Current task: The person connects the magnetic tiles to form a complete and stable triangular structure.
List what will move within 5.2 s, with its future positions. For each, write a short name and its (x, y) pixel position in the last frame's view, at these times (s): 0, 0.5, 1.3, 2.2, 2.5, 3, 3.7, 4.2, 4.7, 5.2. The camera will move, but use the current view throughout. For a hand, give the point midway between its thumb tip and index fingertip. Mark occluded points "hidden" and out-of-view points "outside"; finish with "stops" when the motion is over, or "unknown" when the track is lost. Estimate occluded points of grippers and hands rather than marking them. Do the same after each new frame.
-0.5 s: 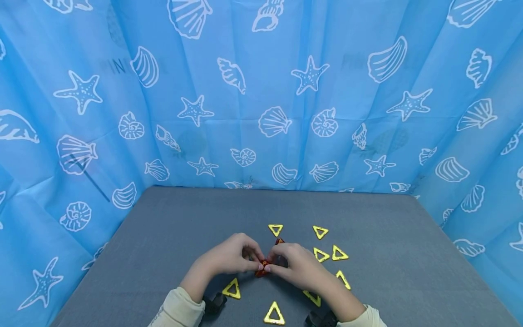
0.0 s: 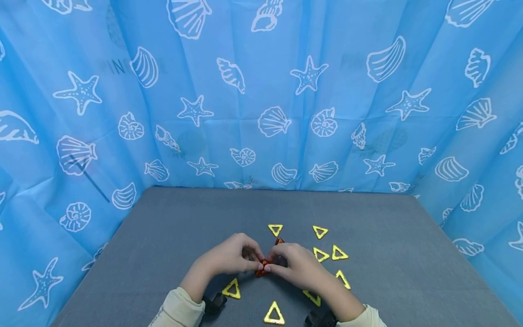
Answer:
yellow and red triangular magnetic tile: (233, 290) (233, 290) (233, 290) (241, 298) (244, 301) (253, 308) (257, 307) (261, 311) stops
yellow and red triangular magnetic tile: (275, 314) (275, 314) (275, 314) (274, 306) (274, 306) (270, 305) (269, 304) (268, 301) (265, 305) (262, 300)
left hand: (267, 265) (259, 265) (242, 289) (248, 301) (249, 305) (257, 310) (263, 309) (269, 307) (266, 307) (261, 304)
right hand: (270, 265) (274, 266) (279, 307) (280, 305) (281, 305) (279, 305) (278, 304) (276, 298) (273, 301) (296, 286)

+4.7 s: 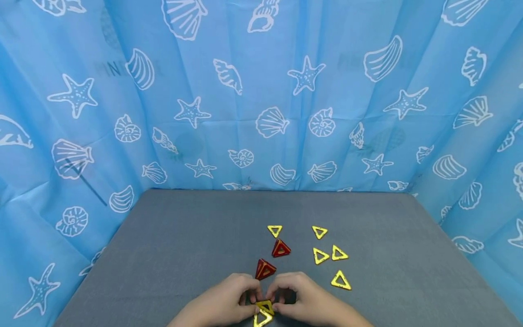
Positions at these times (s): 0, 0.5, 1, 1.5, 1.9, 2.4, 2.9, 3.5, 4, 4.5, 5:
yellow and red triangular magnetic tile: (266, 307) (263, 302) (259, 296) (260, 294) (259, 295) (260, 296) (259, 298) (259, 296) (261, 299) (261, 303) (262, 304)
yellow and red triangular magnetic tile: hidden (315, 297) (315, 297) (305, 297) (293, 299) (281, 304) (277, 304) (277, 304) (275, 303) (270, 303) (270, 303)
right hand: (274, 303) (297, 287) (323, 295) (314, 298) (302, 300) (290, 305) (285, 306) (285, 304) (280, 303) (274, 306) (274, 305)

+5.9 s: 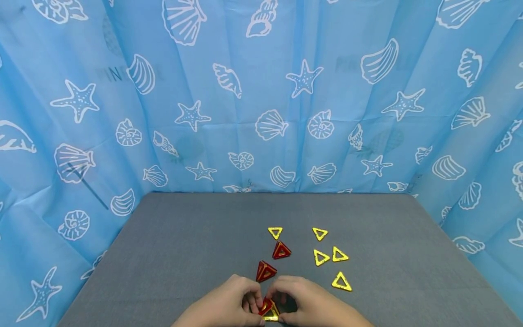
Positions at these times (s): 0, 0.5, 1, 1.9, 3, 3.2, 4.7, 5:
yellow and red triangular magnetic tile: (341, 282) (341, 282) (341, 282) (341, 283) (316, 291) (307, 294) (280, 308) (280, 306)
right hand: (275, 309) (276, 309) (283, 302) (344, 285) (324, 293) (314, 296) (288, 308) (287, 307)

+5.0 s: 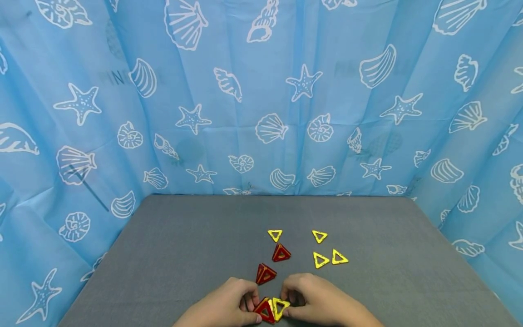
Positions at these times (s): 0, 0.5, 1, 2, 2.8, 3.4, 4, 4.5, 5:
yellow and red triangular magnetic tile: (267, 312) (267, 312) (266, 313) (267, 313) (268, 313) (268, 315) (262, 308) (242, 292) (235, 277)
yellow and red triangular magnetic tile: (264, 312) (264, 312) (264, 312) (265, 311) (266, 312) (264, 314) (258, 308) (240, 289) (234, 276)
yellow and red triangular magnetic tile: (263, 304) (263, 305) (263, 305) (263, 304) (267, 305) (266, 306) (260, 301) (241, 285) (232, 272)
yellow and red triangular magnetic tile: (279, 308) (273, 308) (271, 309) (271, 309) (272, 312) (271, 314) (265, 309) (245, 292) (239, 274)
left hand: (264, 316) (264, 316) (264, 317) (266, 314) (270, 306) (273, 310) (265, 305) (247, 289) (239, 269)
right hand: (287, 309) (279, 307) (274, 308) (271, 301) (272, 300) (273, 305) (284, 288) (302, 269) (333, 249)

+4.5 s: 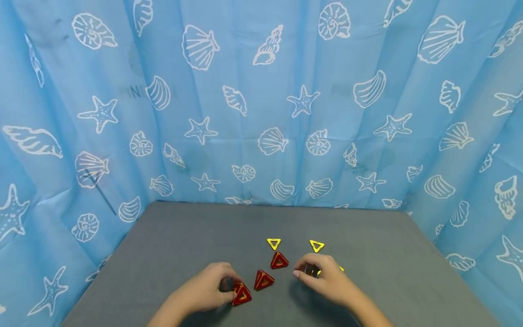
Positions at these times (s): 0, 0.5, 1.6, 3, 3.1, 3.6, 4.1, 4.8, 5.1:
yellow and red triangular magnetic tile: (241, 295) (235, 280) stops
yellow and red triangular magnetic tile: (239, 292) (234, 279) stops
yellow and red triangular magnetic tile: (240, 288) (231, 276) stops
yellow and red triangular magnetic tile: (244, 295) (239, 278) stops
yellow and red triangular magnetic tile: (341, 269) (341, 269) (335, 265) (327, 267) (327, 267) (327, 266) (324, 262) (316, 262) (315, 264)
left hand: (246, 291) (238, 272) (320, 273) (318, 270) (317, 270) (317, 270) (320, 272) (321, 265) (319, 265)
right hand: (299, 273) (329, 255) (342, 266) (335, 266) (334, 266) (334, 265) (331, 257) (323, 261) (322, 261)

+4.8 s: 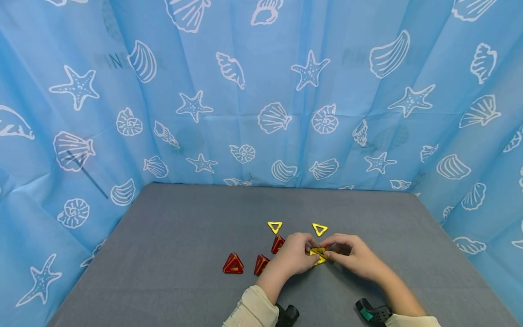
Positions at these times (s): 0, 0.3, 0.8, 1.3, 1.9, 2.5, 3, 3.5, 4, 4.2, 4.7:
yellow and red triangular magnetic tile: (320, 229) (320, 229) (320, 229) (320, 229) (319, 230) (319, 233) (331, 243) (335, 260) (330, 261) (328, 260) (326, 259)
right hand: (327, 250) (326, 250) (327, 251) (333, 238) (328, 232) (329, 237) (339, 247) (343, 263) (339, 263) (337, 259) (333, 257)

